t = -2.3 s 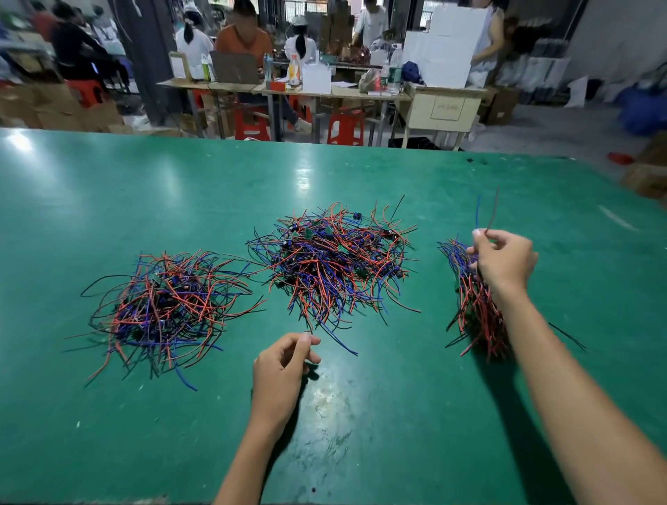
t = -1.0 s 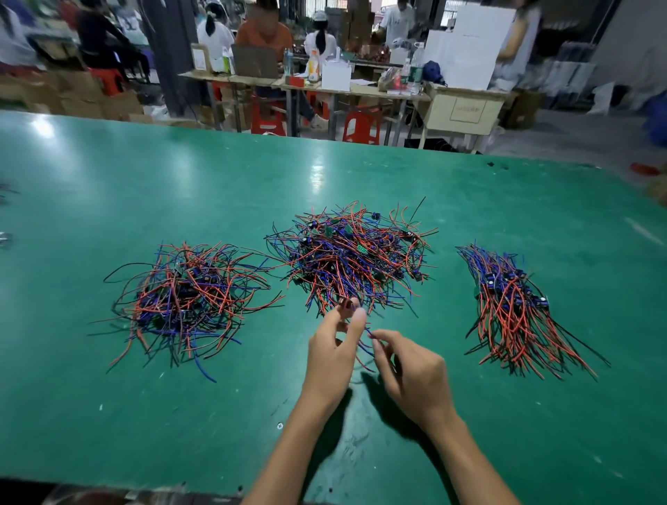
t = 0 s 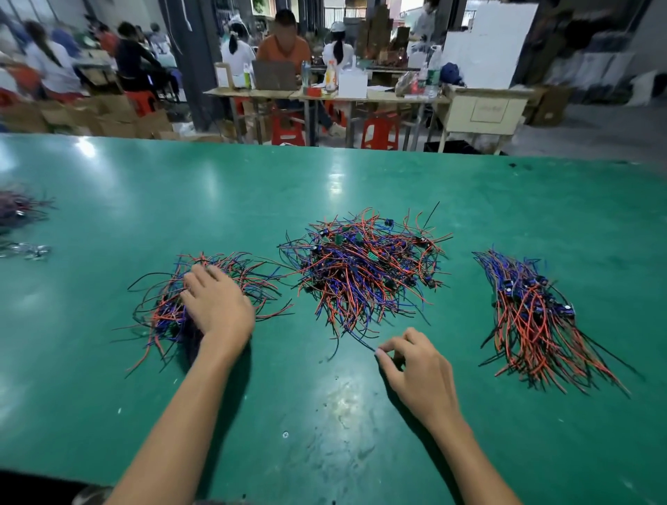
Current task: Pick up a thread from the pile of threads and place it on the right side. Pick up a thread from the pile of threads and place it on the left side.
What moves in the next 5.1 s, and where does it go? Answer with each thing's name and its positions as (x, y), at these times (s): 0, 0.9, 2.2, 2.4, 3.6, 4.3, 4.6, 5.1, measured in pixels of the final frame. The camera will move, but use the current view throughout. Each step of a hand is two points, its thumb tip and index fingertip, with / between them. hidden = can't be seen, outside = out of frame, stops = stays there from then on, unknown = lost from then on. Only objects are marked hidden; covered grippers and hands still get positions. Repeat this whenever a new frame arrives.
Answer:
small circuit board with red and blue wires: (349, 331) (362, 332) (373, 336) (381, 337) (371, 372) (214, 287) hidden hidden
left hand: (243, 296)/(211, 277) (348, 343)/(341, 320) (402, 394)/(380, 367) (358, 349)/(366, 346) (373, 360)/(372, 356) (239, 289)/(204, 291) (302, 306)/(295, 294) (329, 314)/(336, 314)
right hand: (376, 353)/(382, 354) (416, 340)/(414, 350) (384, 343)/(380, 364) (396, 353)/(397, 375) (374, 372)/(373, 385) (378, 358)/(373, 365) (392, 311)/(411, 295) (403, 301)/(399, 315)

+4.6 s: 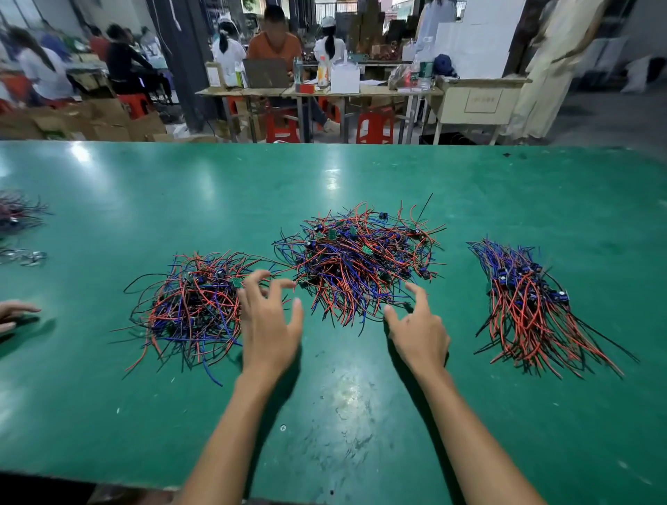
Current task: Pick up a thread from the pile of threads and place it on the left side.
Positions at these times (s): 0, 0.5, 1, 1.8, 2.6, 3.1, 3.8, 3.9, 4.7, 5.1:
small circuit board with red and blue wires: hidden (391, 300) (339, 318) (346, 314) hidden hidden hidden hidden hidden hidden
small circuit board with red and blue wires: hidden hidden hidden hidden hidden (373, 327) (356, 326) (366, 312) (232, 261) (208, 283)
left hand: (297, 301)/(289, 289) (324, 308)/(331, 307) (339, 324)/(337, 309) (339, 322)/(345, 315) (344, 287)/(338, 285) (376, 336)/(372, 332) (355, 319)/(358, 311) (353, 317)/(356, 310) (233, 258)/(227, 257) (298, 268)/(288, 260)
right hand: (386, 303)/(405, 286) (397, 292)/(393, 306) (375, 326)/(362, 348) (370, 331)/(368, 335) (366, 330)/(365, 335) (379, 313)/(374, 320) (342, 361)/(345, 366) (359, 337)/(350, 354) (353, 342)/(350, 358) (355, 345)/(355, 354)

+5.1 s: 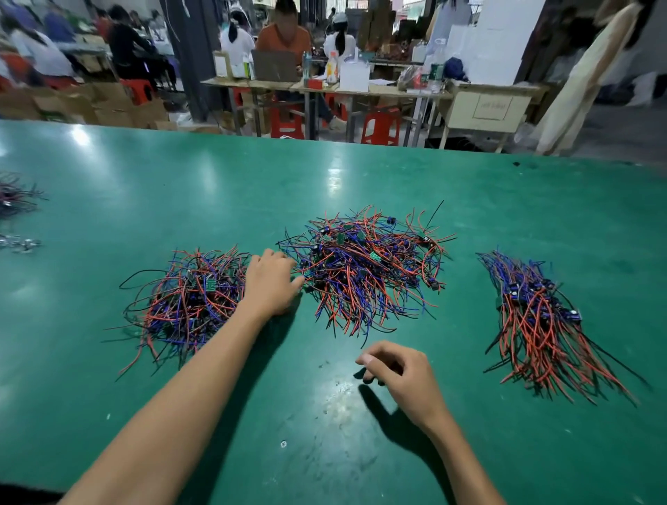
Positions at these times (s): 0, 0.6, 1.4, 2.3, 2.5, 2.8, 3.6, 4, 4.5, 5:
small circuit board with red and blue wires: hidden (356, 299) (362, 347) (380, 351) (379, 354) (381, 353) hidden hidden hidden hidden
small circuit board with red and blue wires: hidden hidden hidden hidden hidden hidden hidden (327, 277) (393, 337) (388, 333)
left hand: (303, 272)/(293, 262) (378, 329)/(379, 331) (366, 328)/(369, 329) (389, 359)/(385, 348) (390, 361)/(384, 346) (389, 364)/(385, 347) (259, 278)/(243, 260) (334, 277)/(328, 270) (395, 349)/(389, 324) (375, 337)/(375, 327)
right hand: (363, 358)/(362, 367) (394, 322)/(370, 329) (369, 355)/(364, 369) (391, 337)/(376, 339) (391, 336)/(377, 339) (393, 334)/(380, 340) (387, 338)/(377, 338) (386, 340)/(379, 339) (398, 323)/(387, 325) (408, 321)/(392, 321)

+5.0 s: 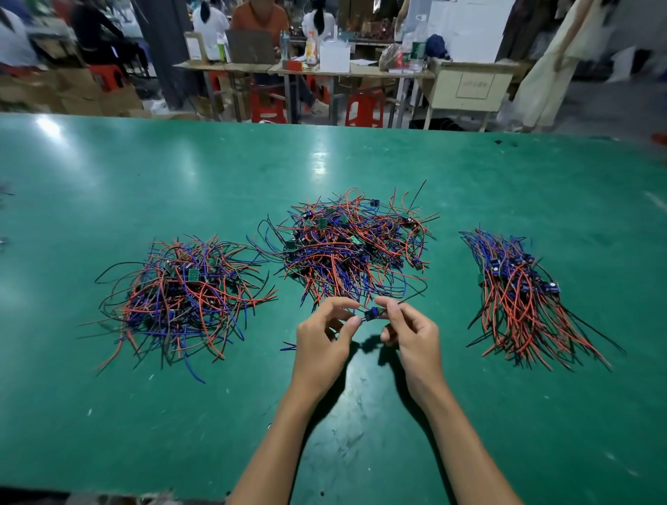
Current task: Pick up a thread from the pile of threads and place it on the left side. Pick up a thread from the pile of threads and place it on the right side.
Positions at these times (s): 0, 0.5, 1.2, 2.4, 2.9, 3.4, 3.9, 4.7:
small circuit board with red and blue wires: (371, 313) (208, 254) hidden hidden hidden hidden hidden hidden
small circuit board with red and blue wires: hidden hidden hidden (362, 321) (368, 341) (362, 347) (366, 354) (351, 345)
left hand: (358, 318)/(358, 309) (204, 265)/(203, 257) (310, 264)/(300, 254) (354, 336)/(352, 319) (375, 325)/(380, 333) (373, 325)/(381, 337) (378, 337)/(377, 347) (368, 323)/(374, 329)
right hand: (390, 301)/(375, 302) (384, 307)/(368, 308) (379, 310)/(365, 313) (381, 311)/(385, 296) (389, 310)/(391, 301) (374, 315)/(365, 316) (391, 310)/(378, 315) (411, 296)/(396, 295)

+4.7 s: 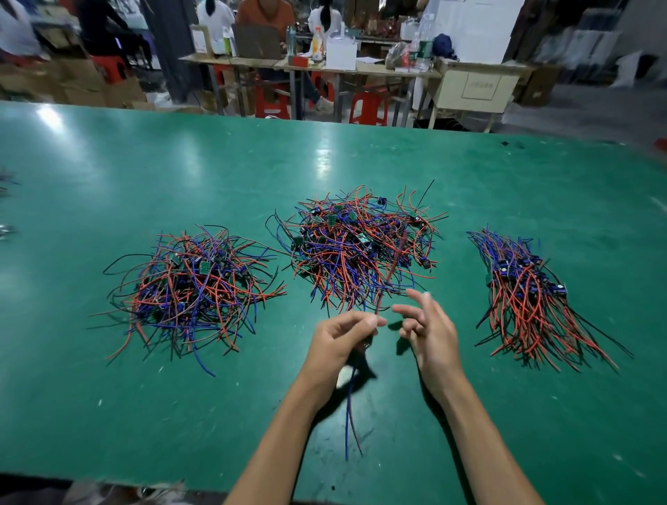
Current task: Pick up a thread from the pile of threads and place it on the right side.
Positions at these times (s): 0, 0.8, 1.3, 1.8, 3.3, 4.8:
small circuit board with red and blue wires: (363, 342) (367, 319) (410, 325) (383, 347) (382, 370) (387, 326)
left hand: (380, 320)/(385, 326) (370, 318)/(360, 315) (395, 343)/(382, 323) (385, 333)/(390, 321) (390, 360)/(386, 366) (360, 329)/(358, 336)
right hand: (421, 294)/(406, 293) (397, 306)/(377, 315) (413, 306)/(398, 319) (385, 321)/(376, 316) (430, 303)/(418, 295) (423, 303)/(413, 302)

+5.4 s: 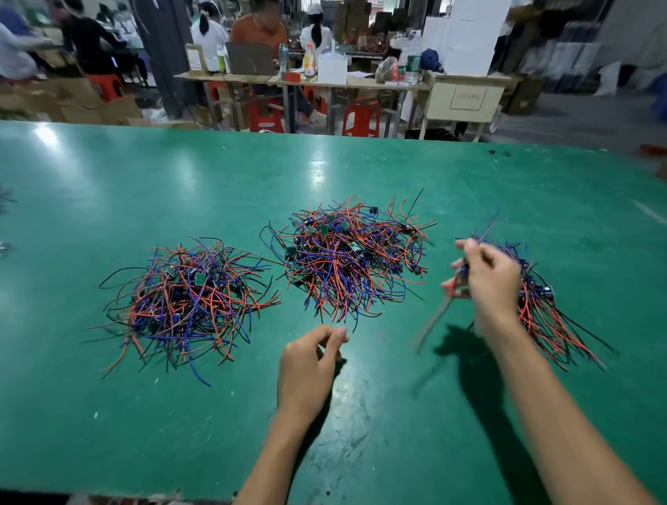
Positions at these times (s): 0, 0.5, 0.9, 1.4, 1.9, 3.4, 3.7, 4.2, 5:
small circuit board with red and blue wires: (417, 270) (417, 270) (421, 272) (361, 340) (348, 336) (379, 330) (376, 328) (367, 329) (382, 332)
left hand: (341, 327)/(346, 343) (329, 323)/(337, 342) (331, 322)/(339, 335) (355, 330)/(364, 322) (344, 324)/(347, 314) (384, 340)/(383, 340) (378, 339)/(377, 340) (360, 323)/(365, 325) (380, 351)/(378, 354)
right hand: (471, 245)/(455, 247) (417, 263)/(421, 255) (419, 276)/(421, 273) (354, 355)/(362, 335) (374, 335)/(377, 313) (381, 315)/(370, 323) (390, 315)/(381, 318) (380, 326)/(371, 327) (388, 321)/(373, 320)

